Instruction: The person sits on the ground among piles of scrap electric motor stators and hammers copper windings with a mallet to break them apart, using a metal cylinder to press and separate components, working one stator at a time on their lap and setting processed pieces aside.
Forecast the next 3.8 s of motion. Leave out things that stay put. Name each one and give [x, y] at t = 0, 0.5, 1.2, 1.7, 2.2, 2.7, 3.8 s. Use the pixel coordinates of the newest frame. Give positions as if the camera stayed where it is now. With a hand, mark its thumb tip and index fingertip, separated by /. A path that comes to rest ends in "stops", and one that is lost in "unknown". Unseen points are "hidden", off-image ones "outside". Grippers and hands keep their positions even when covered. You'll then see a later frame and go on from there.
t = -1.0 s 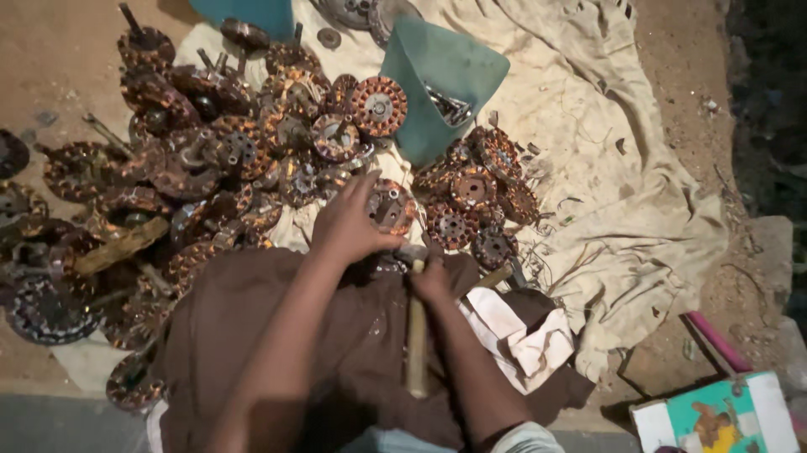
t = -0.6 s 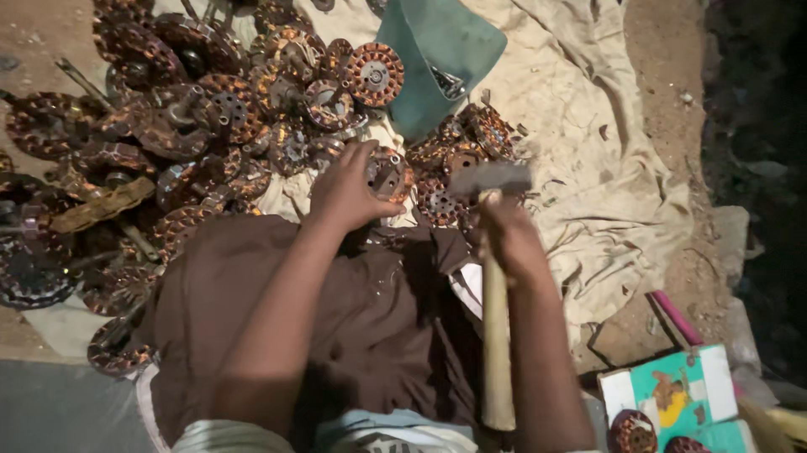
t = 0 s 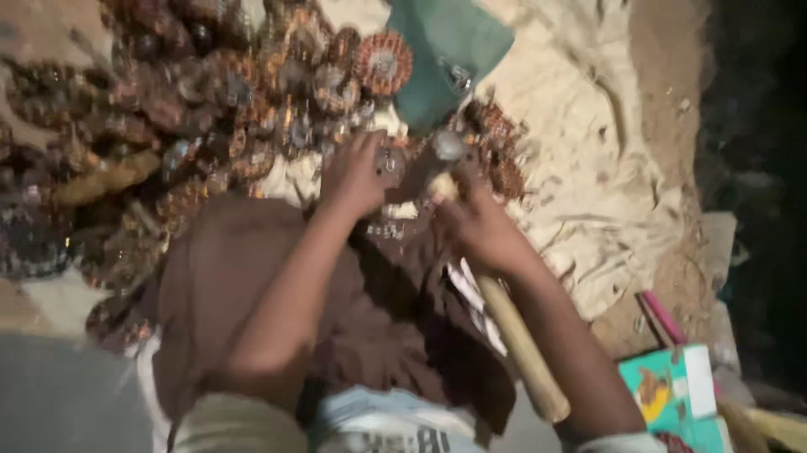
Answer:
wooden-handled hammer: [489, 279] [457, 299] [405, 268] [403, 269] [402, 274] [386, 281] [386, 281]
copper-wound stator with shaft: [386, 164] [390, 166] [380, 164] [365, 161] [321, 178] [338, 230] [363, 236]
gray metal cylinder: hidden hidden hidden hidden [456, 223] [456, 223] [403, 231]
left hand: [399, 179]/[381, 125] [403, 202]/[378, 129] [394, 198]/[368, 123] [380, 184]/[367, 122] [340, 181]/[320, 141] [278, 220]/[341, 206] [334, 207]/[373, 220]
right hand: [434, 194]/[441, 169] [452, 232]/[465, 210] [389, 261]/[420, 224] [389, 253]/[415, 228] [387, 251]/[416, 227] [399, 258]/[420, 236] [412, 249]/[411, 222]

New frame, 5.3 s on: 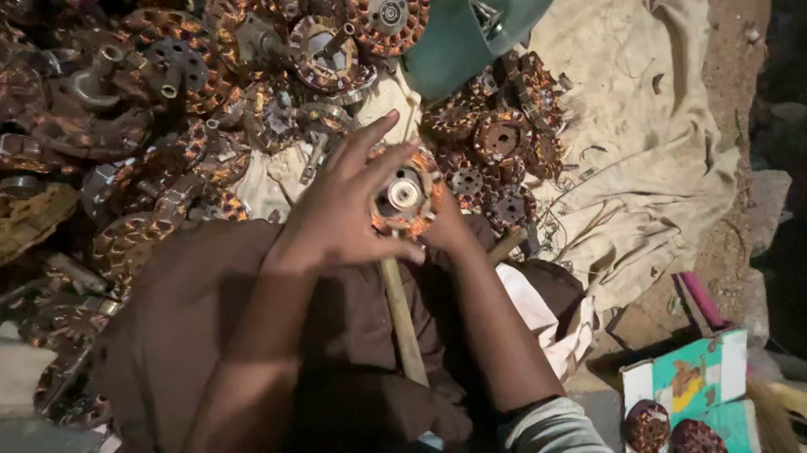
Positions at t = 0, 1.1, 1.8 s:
copper-wound stator with shaft: [403, 193] [406, 175] [348, 136]
left hand: [412, 247]/[412, 150] [423, 215]/[399, 124] [287, 149]/[370, 126]
right hand: [390, 228]/[403, 165] [396, 205]/[399, 177] [412, 208]/[417, 196]

